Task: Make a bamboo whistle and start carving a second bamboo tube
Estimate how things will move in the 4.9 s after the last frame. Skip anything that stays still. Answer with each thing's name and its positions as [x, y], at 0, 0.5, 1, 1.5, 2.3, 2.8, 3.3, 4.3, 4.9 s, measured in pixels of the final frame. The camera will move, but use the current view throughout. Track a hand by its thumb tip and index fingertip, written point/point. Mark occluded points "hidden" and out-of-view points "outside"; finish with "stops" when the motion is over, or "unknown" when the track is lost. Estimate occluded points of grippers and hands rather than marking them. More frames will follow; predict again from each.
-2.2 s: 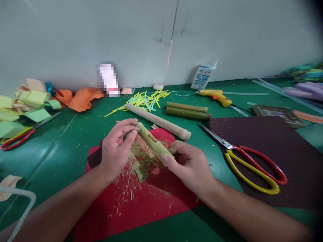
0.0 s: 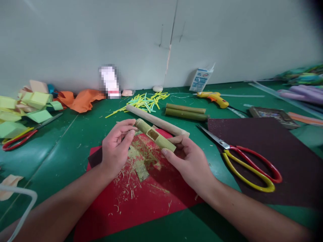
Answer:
green bamboo tube with a rectangular notch: [155, 136] [157, 138] [157, 142] [158, 142] [161, 143] [161, 143] [161, 143] [161, 144] [160, 140]
red utility knife: hidden hidden [118, 135] [127, 134] [139, 144] [139, 145] [136, 144] [138, 143] [139, 146]
left hand: [134, 130]/[138, 130] [132, 126]/[134, 123] [121, 137]/[121, 136] [128, 138]/[131, 128] [142, 141]/[145, 139] [141, 144]/[143, 139] [141, 146]/[139, 140] [142, 146]/[139, 143] [143, 150]/[146, 140]
right hand: [163, 148]/[168, 144] [166, 146]/[171, 143] [167, 152]/[168, 142] [164, 152]/[164, 144] [167, 151]/[165, 144] [166, 151]/[164, 144] [166, 151]/[161, 144] [166, 151]/[162, 144] [167, 149]/[163, 138]

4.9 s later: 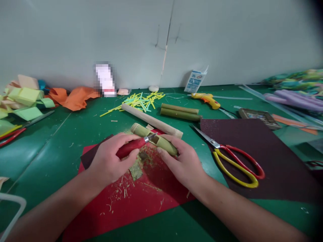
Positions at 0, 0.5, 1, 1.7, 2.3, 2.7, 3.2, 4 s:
green bamboo tube with a rectangular notch: [154, 139] [148, 136] [154, 135] [159, 135] [160, 134] [161, 134] [161, 135] [162, 139]
red utility knife: [133, 145] [142, 151] [139, 152] [143, 153] [144, 155] [147, 152] [147, 149] [148, 154]
left hand: [137, 150]/[140, 140] [142, 155]/[145, 144] [140, 155]/[144, 145] [143, 158]/[150, 145] [146, 158]/[151, 148] [150, 154]/[153, 145] [150, 150]/[155, 140] [151, 155]/[157, 149]

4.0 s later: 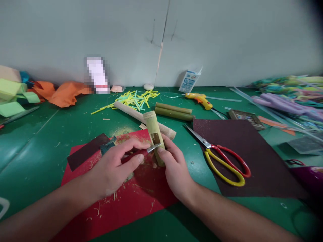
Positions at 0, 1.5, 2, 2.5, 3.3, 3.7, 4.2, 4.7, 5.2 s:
left hand: [143, 155]/[149, 148] [141, 161]/[144, 152] [142, 159]/[145, 150] [142, 157]/[146, 147] [143, 154]/[146, 145] [142, 152]/[145, 142] stops
right hand: [156, 147]/[150, 132] [151, 149]/[148, 135] [149, 144]/[146, 136] [146, 149]/[147, 136] [144, 145]/[145, 143] [144, 142]/[146, 143] [150, 142]/[149, 136] [155, 139]/[150, 129] [151, 142]/[153, 130]

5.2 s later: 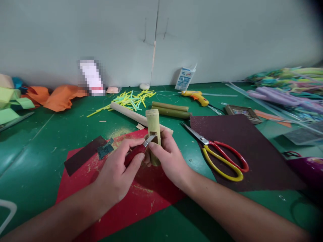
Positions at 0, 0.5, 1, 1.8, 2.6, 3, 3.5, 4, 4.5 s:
green bamboo tube with a rectangular notch: [154, 137] [155, 134] [153, 135] [149, 137] [149, 136] [149, 136] [149, 132] [150, 132] [154, 132]
red utility knife: [138, 151] [137, 152] [136, 156] [135, 155] [137, 152] [136, 148] [134, 148] [135, 145] [126, 143]
left hand: [140, 153]/[144, 141] [140, 155]/[142, 143] [140, 157]/[144, 145] [139, 156]/[142, 144] [138, 154]/[141, 142] [139, 152]/[141, 140] [137, 152]/[138, 140] [135, 150]/[139, 139] [130, 143]/[133, 134]
right hand: [147, 142]/[149, 130] [142, 146]/[148, 132] [139, 150]/[146, 131] [138, 145]/[144, 145] [139, 142]/[142, 142] [144, 142]/[143, 134] [145, 144]/[143, 131] [145, 144]/[146, 128] [150, 143]/[150, 127]

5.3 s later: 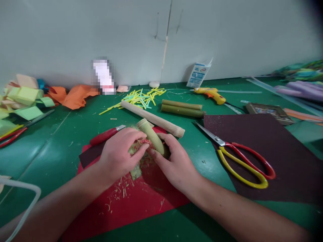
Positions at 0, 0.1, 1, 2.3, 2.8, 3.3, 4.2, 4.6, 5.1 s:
green bamboo tube with a rectangular notch: [151, 137] [150, 137] [149, 139] [149, 138] [148, 141] [146, 143] [148, 145] [154, 138] [152, 138]
left hand: [146, 144]/[146, 139] [145, 143]/[146, 141] [143, 142]/[143, 147] [145, 144]/[145, 146] [145, 148]/[139, 154] [140, 148]/[135, 158] [135, 148]/[125, 162] [113, 132]/[110, 149] [141, 143]/[138, 144]
right hand: [151, 149]/[150, 136] [150, 150]/[149, 136] [147, 149]/[142, 139] [147, 148]/[144, 138] [151, 154]/[145, 141] [150, 157]/[143, 143] [152, 158]/[142, 151] [155, 149]/[146, 144] [151, 149]/[147, 138]

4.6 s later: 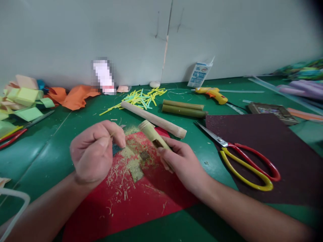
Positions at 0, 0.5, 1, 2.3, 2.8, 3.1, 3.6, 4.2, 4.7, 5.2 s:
green bamboo tube with a rectangular notch: [156, 139] [154, 139] [150, 143] [149, 145] [152, 139] [151, 141] [150, 142] [151, 141] [149, 141] [147, 142]
left hand: [114, 134]/[111, 151] [143, 145]/[140, 146] [145, 149]/[140, 154] unknown
right hand: [157, 150]/[148, 145] [153, 151]/[148, 139] [152, 156]/[146, 142] [150, 157]/[143, 143] [151, 150]/[147, 138] [151, 153]/[146, 138] [151, 154]/[147, 137] [151, 152]/[146, 137] [151, 154]/[147, 137] [150, 156]/[148, 133]

